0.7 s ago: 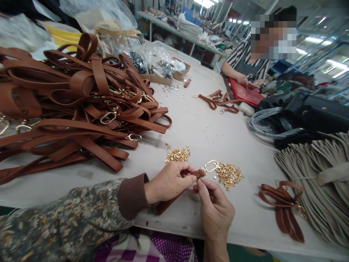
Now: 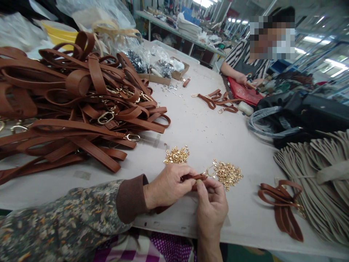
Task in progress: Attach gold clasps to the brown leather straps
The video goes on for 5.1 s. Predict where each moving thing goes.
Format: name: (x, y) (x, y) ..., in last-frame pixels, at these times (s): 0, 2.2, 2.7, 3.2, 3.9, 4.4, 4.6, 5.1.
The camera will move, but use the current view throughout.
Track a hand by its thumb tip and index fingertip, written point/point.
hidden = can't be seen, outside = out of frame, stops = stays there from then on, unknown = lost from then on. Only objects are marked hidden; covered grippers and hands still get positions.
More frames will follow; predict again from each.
brown leather strap with gold clasp: (187, 182) (305, 215) hidden hidden hidden hidden hidden hidden
brown leather strap with gold clasp: hidden hidden (106, 181) (132, 180) (185, 182) (187, 185) (184, 185) (177, 186)
right hand: (201, 183)/(205, 182) (202, 196)/(198, 190) (166, 170)/(169, 172) (189, 179)/(190, 179) (194, 188)/(194, 184) (201, 186)/(203, 187) unknown

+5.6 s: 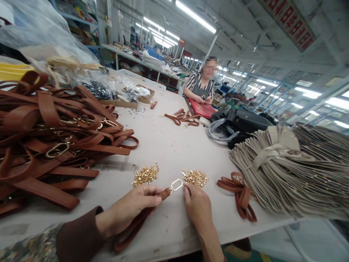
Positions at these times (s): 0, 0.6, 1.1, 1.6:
brown leather strap with gold clasp: (143, 215) (147, 208) (146, 210) (147, 212)
left hand: (166, 201)/(168, 200) (163, 197)/(165, 199) (160, 195)/(167, 195) (160, 196)/(168, 196)
right hand: (189, 188)/(183, 186) (180, 192)/(178, 191) (167, 199)/(163, 196) (168, 200)/(164, 197)

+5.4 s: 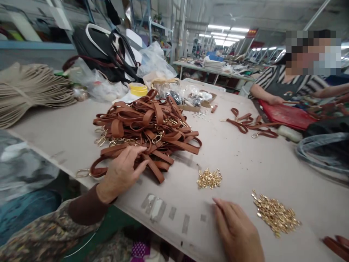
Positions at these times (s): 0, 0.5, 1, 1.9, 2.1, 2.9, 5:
brown leather strap with gold clasp: hidden (127, 170) (114, 175) (149, 195) (157, 188) (188, 198) (219, 221)
left hand: (145, 158)/(145, 150) (115, 175)/(116, 169) (120, 177)/(124, 168) (163, 206)/(165, 205) (176, 193)/(177, 189) (211, 183)/(212, 176) unknown
right hand: (223, 212)/(220, 202) (210, 198)/(199, 188) unknown

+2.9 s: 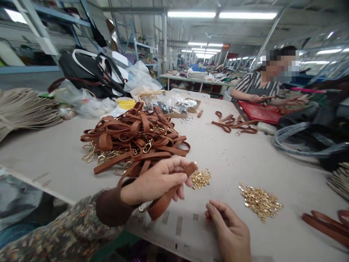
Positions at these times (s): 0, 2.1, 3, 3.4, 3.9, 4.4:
brown leather strap with gold clasp: (170, 194) (204, 213) (198, 207) (199, 206) (200, 206) (203, 205)
right hand: (209, 207)/(207, 205) (229, 209)/(225, 205) (243, 182)/(244, 186) (239, 184)/(239, 182) (218, 199)/(214, 194) (217, 198)/(221, 196)

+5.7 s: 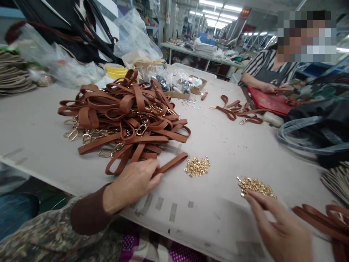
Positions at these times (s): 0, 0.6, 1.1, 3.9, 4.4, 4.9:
brown leather strap with gold clasp: (168, 166) (173, 165) (184, 183) (224, 175) (221, 172) (217, 169)
left hand: (159, 172)/(157, 173) (168, 185)/(175, 168) (175, 181)/(181, 170) (217, 177)/(219, 169) unknown
right hand: (236, 199)/(234, 193) (192, 178)/(192, 180) (201, 189)/(203, 185) (251, 184)/(243, 178) (242, 175)/(235, 177) (241, 176)/(237, 178)

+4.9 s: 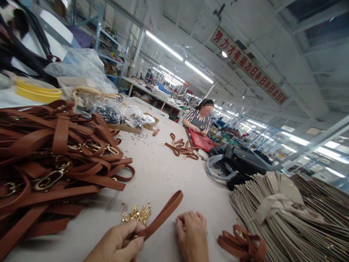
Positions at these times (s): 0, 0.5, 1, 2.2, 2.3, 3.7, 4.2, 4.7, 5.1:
brown leather strap with gold clasp: (159, 218) (154, 194) (152, 191) (165, 203) (165, 205) hidden hidden hidden hidden
left hand: (150, 235)/(146, 241) (142, 215)/(143, 219) (143, 212)/(141, 214) (147, 223)/(147, 226) (148, 224)/(149, 226) outside/(145, 254) unknown
right hand: (183, 218)/(179, 222) (174, 234)/(173, 234) (187, 205)/(185, 204) (161, 228)/(160, 224) (154, 233)/(154, 226) unknown

